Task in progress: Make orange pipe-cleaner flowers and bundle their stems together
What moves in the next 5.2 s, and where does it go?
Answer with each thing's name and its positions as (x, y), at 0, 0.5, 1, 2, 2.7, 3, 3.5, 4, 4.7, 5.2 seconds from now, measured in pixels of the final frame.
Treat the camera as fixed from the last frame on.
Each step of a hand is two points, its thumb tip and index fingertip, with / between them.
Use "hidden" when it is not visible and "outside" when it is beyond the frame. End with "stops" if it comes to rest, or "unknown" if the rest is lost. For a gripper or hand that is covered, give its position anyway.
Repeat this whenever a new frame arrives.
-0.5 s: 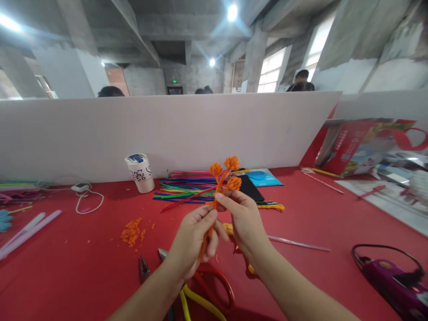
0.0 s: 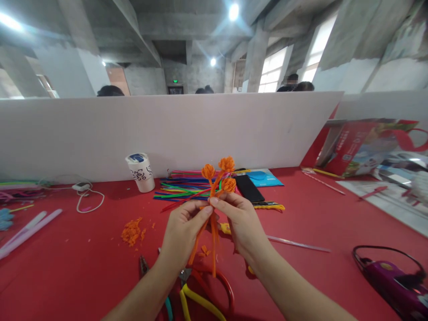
bunch of orange pipe-cleaner flowers: (213, 199) (213, 204) (211, 197) (209, 200) (212, 200) (213, 205) (214, 195) (211, 199) (209, 189) (206, 214)
left hand: (215, 207)/(214, 209) (216, 211)/(216, 217) (208, 208)/(210, 215) (205, 207)/(208, 213) (207, 208)/(209, 213) (214, 215)/(217, 219) (207, 210)/(211, 210) (214, 211)/(213, 210) (204, 209)/(209, 212) (203, 237)/(208, 251)
right hand: (211, 199)/(217, 206) (211, 204)/(214, 210) (209, 202)/(213, 214) (210, 201)/(210, 210) (212, 202)/(212, 209) (213, 206)/(212, 213) (213, 200)/(211, 204) (211, 201)/(212, 208) (207, 197)/(208, 205) (204, 225)/(210, 236)

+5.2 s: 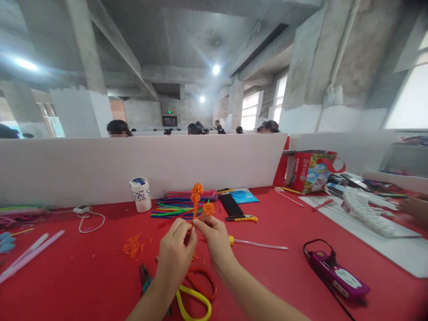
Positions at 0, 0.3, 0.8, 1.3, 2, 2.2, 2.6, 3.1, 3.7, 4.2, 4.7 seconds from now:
bunch of orange pipe-cleaner flowers: (195, 215) (194, 225) (193, 225) (185, 225) (206, 238) (204, 241) (198, 241) (196, 246) (191, 245) (195, 249) (191, 248)
left hand: (193, 229)/(196, 238) (192, 231)/(191, 239) (192, 229)/(191, 236) (187, 233)/(187, 240) (205, 249)/(204, 249) (208, 255)/(208, 256) (196, 239)/(193, 238) (197, 243)/(195, 244) (192, 245)/(187, 246) (196, 249)/(194, 248) (194, 247)/(193, 256)
right hand: (194, 221)/(197, 228) (193, 227)/(196, 234) (192, 225)/(195, 233) (185, 230)/(186, 234) (206, 241)/(209, 248) (204, 246)/(207, 253) (198, 247)/(201, 253) (198, 253)/(204, 261) (200, 250)/(200, 260) (200, 259)/(200, 261) (203, 259)/(197, 259)

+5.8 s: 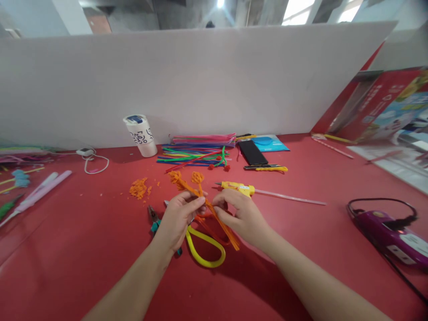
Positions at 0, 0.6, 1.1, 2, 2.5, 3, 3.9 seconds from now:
left hand: (206, 198)/(205, 200) (207, 200)/(206, 203) (205, 195)/(202, 200) (208, 201)/(202, 214) (208, 199)/(207, 204) (208, 198)/(206, 202) (218, 207)/(213, 203)
right hand: (219, 206)/(216, 213) (217, 206)/(215, 213) (218, 203)/(213, 206) (215, 209)/(211, 216) (221, 201)/(221, 198) (217, 203)/(215, 204) (216, 206)/(221, 213)

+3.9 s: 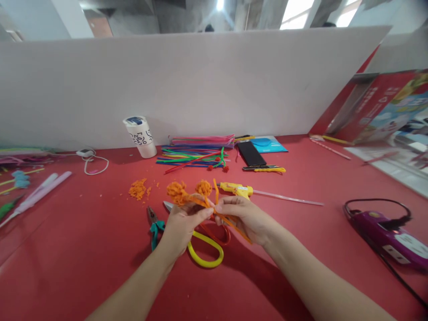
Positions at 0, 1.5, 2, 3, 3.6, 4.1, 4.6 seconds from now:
left hand: (216, 208)/(211, 204) (209, 202)/(207, 207) (211, 205)/(208, 208) (210, 203)/(206, 210) (212, 206)/(211, 208) (208, 202)/(205, 211) (209, 203)/(208, 211)
right hand: (214, 207)/(219, 213) (218, 204)/(221, 215) (213, 206)/(214, 213) (215, 209)/(213, 218) stops

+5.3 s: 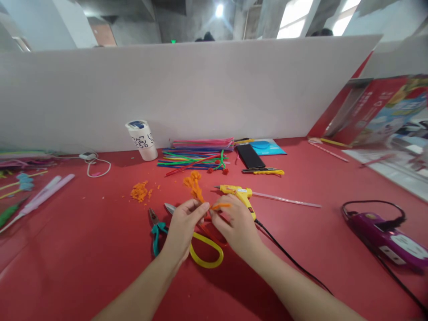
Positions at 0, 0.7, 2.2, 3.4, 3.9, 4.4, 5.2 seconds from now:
left hand: (208, 203)/(204, 216) (208, 204)/(209, 213) (208, 203)/(206, 212) (208, 205)/(210, 208) (210, 207)/(213, 211) (208, 205)/(206, 209) (210, 204)/(208, 215)

